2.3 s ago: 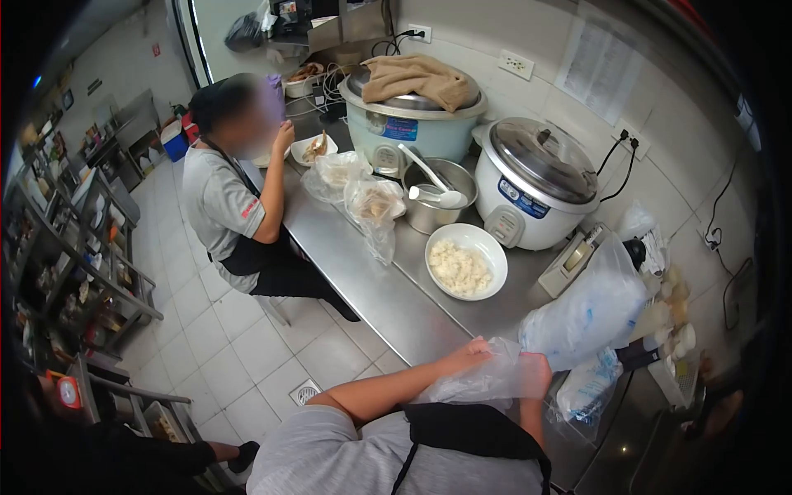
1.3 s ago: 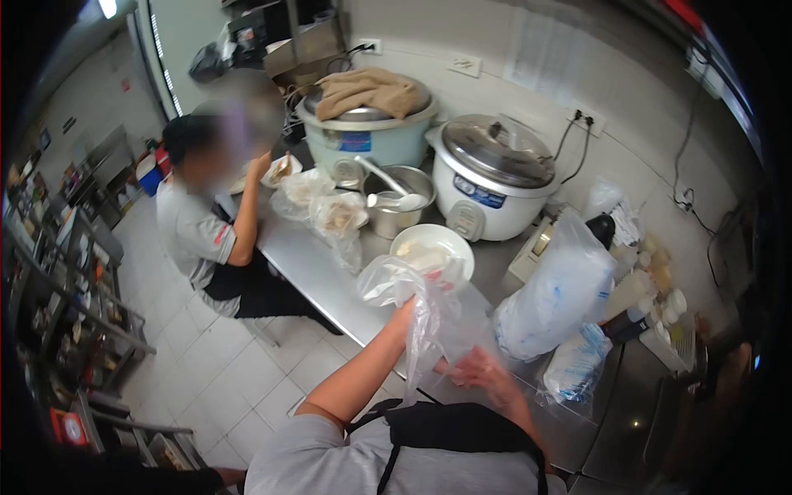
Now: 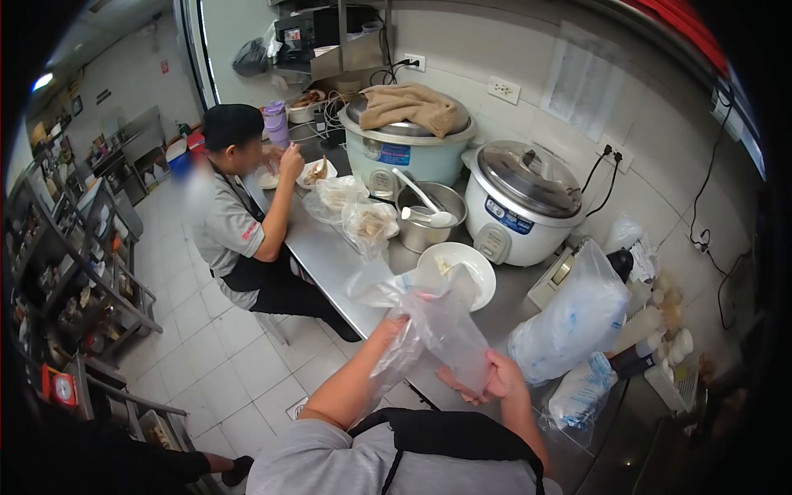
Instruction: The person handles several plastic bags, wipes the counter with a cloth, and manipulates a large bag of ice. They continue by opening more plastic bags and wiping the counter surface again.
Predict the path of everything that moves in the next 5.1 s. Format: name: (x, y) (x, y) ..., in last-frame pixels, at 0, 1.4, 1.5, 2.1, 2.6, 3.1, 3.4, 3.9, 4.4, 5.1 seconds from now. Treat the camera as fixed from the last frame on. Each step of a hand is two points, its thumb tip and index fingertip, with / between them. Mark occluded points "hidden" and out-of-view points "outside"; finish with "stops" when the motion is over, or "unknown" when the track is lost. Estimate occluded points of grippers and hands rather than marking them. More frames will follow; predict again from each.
clear plastic bag with blue print: (448, 334) (449, 342) (453, 342) (526, 387) (568, 268) (595, 315) (587, 311) (581, 315) stops
clear plastic bag with blue print: (387, 309) hidden hidden (450, 331) (471, 350) (485, 362) (496, 358) (476, 362) (414, 348) (421, 375)
left hand: (422, 309)/(433, 297) (488, 372)/(495, 372) (490, 373)/(495, 373) (500, 327)/(505, 330) (573, 260)/(578, 263) (537, 314)/(540, 317) (537, 313)/(539, 317) (526, 319)/(523, 325) (476, 314)/(471, 313) (440, 353)/(438, 346)
right hand: (491, 349)/(484, 351) (525, 370)/(519, 371) (541, 367)/(533, 371) (609, 366)/(601, 378) (668, 297)/(652, 277) (581, 349)/(577, 346) (579, 328)/(580, 326) (585, 349)/(584, 345) (476, 395)/(481, 380) (467, 360)/(466, 361)

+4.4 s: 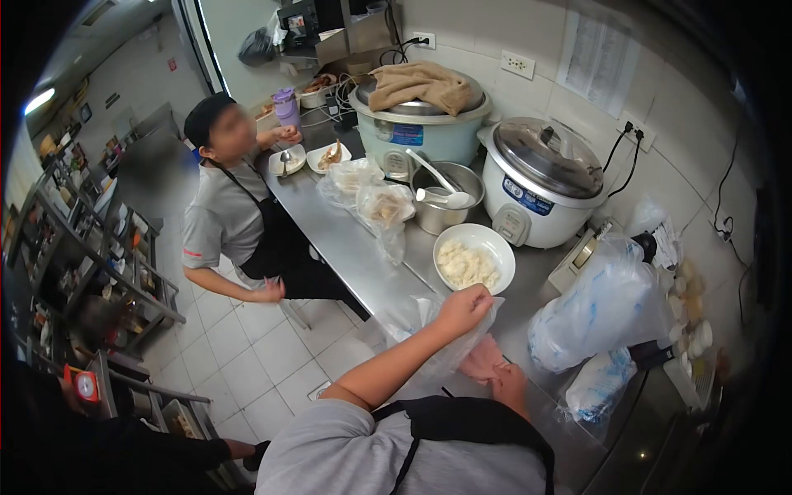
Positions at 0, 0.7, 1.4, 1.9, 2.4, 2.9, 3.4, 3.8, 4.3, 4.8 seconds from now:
clear plastic bag with blue print: (427, 337) (434, 364) (454, 347) (424, 381) (442, 361) (424, 343) (426, 361) (441, 357) (444, 355) (458, 326)
left hand: (491, 301)/(486, 300) (454, 342)/(452, 335) (424, 327)/(416, 297) (428, 342)/(439, 349) (410, 366)/(416, 368) (394, 324)/(399, 328) (416, 339)/(418, 347) (425, 332)/(427, 341) (424, 329)/(439, 325) (446, 376)/(451, 376)
right hand: (492, 383)/(498, 368) (482, 350)/(480, 351) (509, 355)/(505, 357) (483, 364)/(482, 365) (496, 359)/(498, 353) (489, 344)/(501, 325) (460, 356)/(463, 360) (479, 355)/(484, 359) (498, 350)/(498, 358) (503, 344)/(499, 341)

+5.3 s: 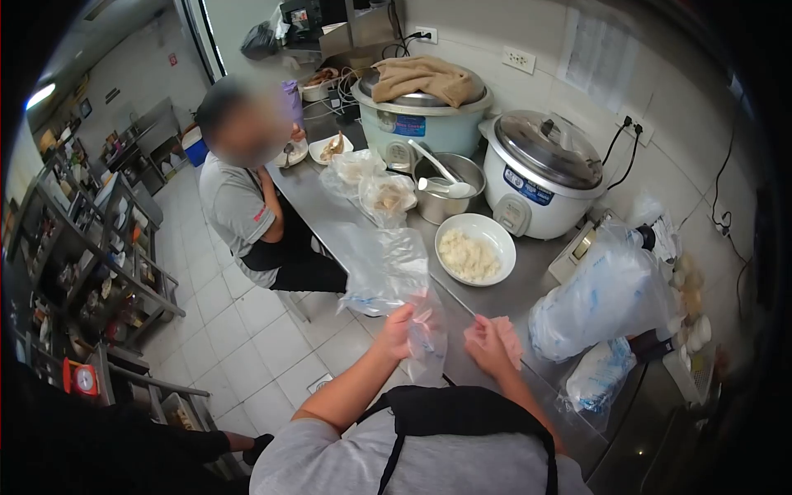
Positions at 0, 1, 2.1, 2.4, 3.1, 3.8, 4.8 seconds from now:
clear plastic bag with blue print: (396, 285) (428, 279) (487, 342) (513, 354) (622, 272) (598, 296) (600, 302)
left hand: (408, 302)/(426, 300) (439, 343)/(450, 321) (473, 277)/(491, 294) (530, 310)/(526, 328) (586, 271)/(584, 285) (564, 291)/(563, 296) (565, 333)/(564, 287)
right hand: (467, 343)/(471, 327) (499, 332)/(495, 327) (567, 348)/(558, 356) (569, 360)/(558, 375) (628, 308)/(616, 299) (608, 313)/(599, 312) (582, 343)/(574, 338)

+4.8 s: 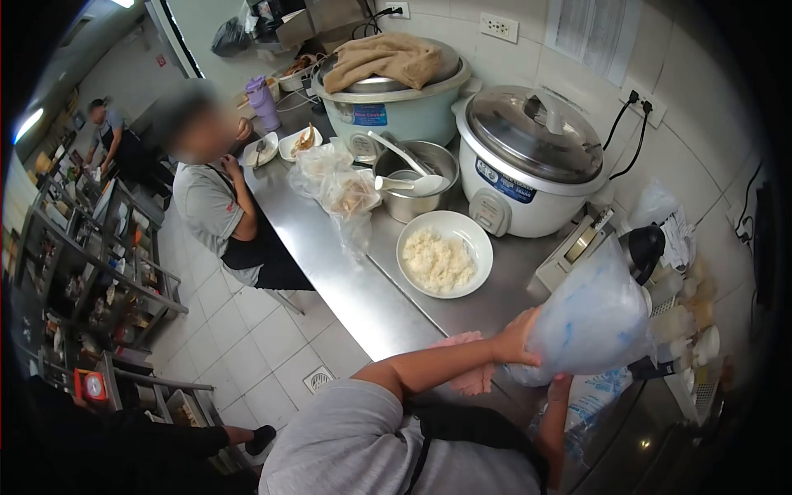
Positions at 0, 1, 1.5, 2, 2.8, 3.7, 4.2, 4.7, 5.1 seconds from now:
pink cloth: (468, 369) (456, 365) (448, 365) (445, 364) (452, 366) (482, 398) (476, 399) stops
left hand: (539, 363)/(544, 305) (441, 373)/(450, 359) (437, 370)/(437, 360) (434, 370)/(438, 358) (435, 368)/(437, 360) (457, 396)/(463, 389) (454, 399)/(460, 392) (455, 400)/(460, 392) (462, 416)/(480, 378)
right hand: (569, 361)/(563, 351) (455, 388)/(459, 375) (456, 381)/(460, 375) (456, 387)/(456, 374) (538, 420)/(543, 424) (549, 440)/(561, 437) (566, 425)/(576, 420) (565, 439)/(565, 442) (588, 467)/(588, 467)

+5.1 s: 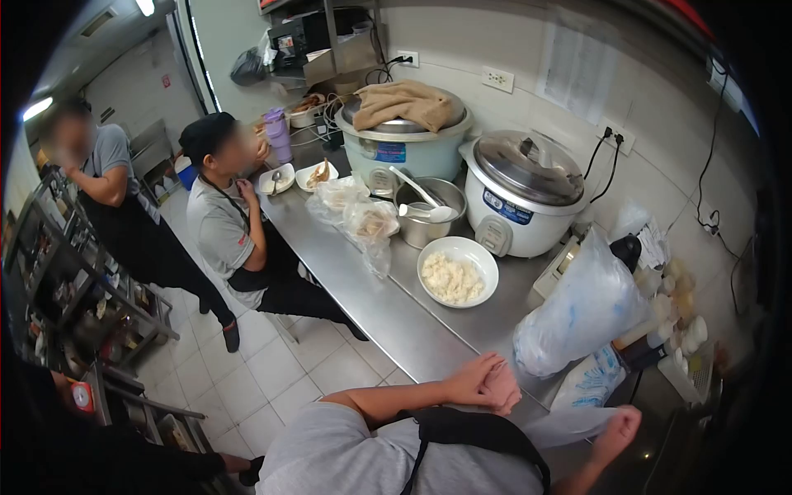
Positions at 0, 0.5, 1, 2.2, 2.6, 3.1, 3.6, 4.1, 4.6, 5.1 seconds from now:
clear plastic bag with blue print: (569, 427) (445, 327) (415, 322) (415, 324) (423, 333) (396, 322) (416, 337) (426, 339) (382, 324) (411, 347)
left hand: (491, 401)/(503, 364) (433, 305)/(447, 314) (396, 308)/(414, 315) (407, 316)/(423, 319) (401, 318)/(419, 324) (374, 306)/(389, 298) (400, 317)/(406, 313) (424, 334)/(425, 329) (450, 373)/(449, 370) (402, 318)/(398, 326)
right hand: (614, 413)/(613, 415) (490, 371)/(496, 360) (466, 366)/(471, 349) (454, 345)/(453, 344) (488, 326)/(484, 340) (447, 360)/(463, 337) (448, 364)/(450, 371) (476, 354)/(472, 363) (434, 372)/(443, 374) (482, 357)/(493, 343)

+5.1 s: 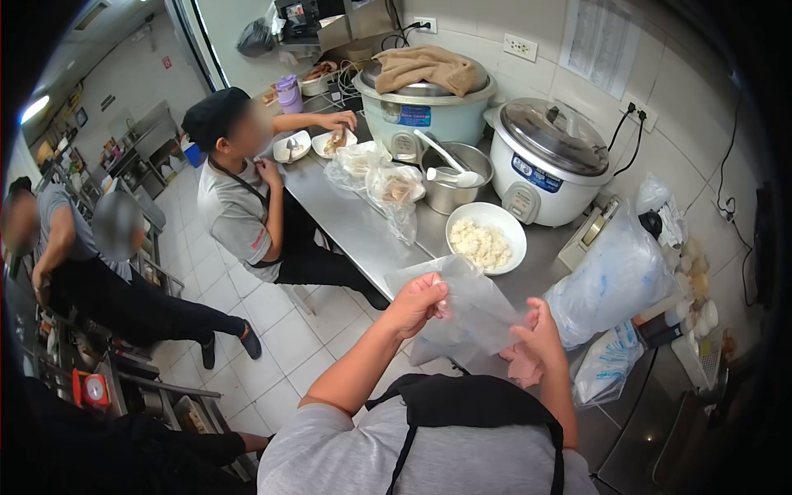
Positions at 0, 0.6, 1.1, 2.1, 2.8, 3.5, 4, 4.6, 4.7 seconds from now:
clear plastic bag with blue print: (460, 316) (464, 323) (574, 318) (593, 280) (601, 283) (612, 280) stops
left hand: (445, 285)/(440, 293) (485, 292)/(481, 257) (584, 270)/(578, 290) (566, 278)/(572, 283) (548, 264)/(553, 271) (552, 296)/(561, 284) (586, 485)/(633, 474) (589, 488)/(618, 492) (587, 480)/(613, 487)
right hand: (517, 326)/(528, 312) (493, 346)/(502, 336) (668, 316)/(660, 319) (607, 305)/(605, 304) (636, 252)/(642, 258) (524, 375)/(526, 364) (524, 372)/(529, 363) (537, 381)/(540, 368) (555, 386)/(559, 374)

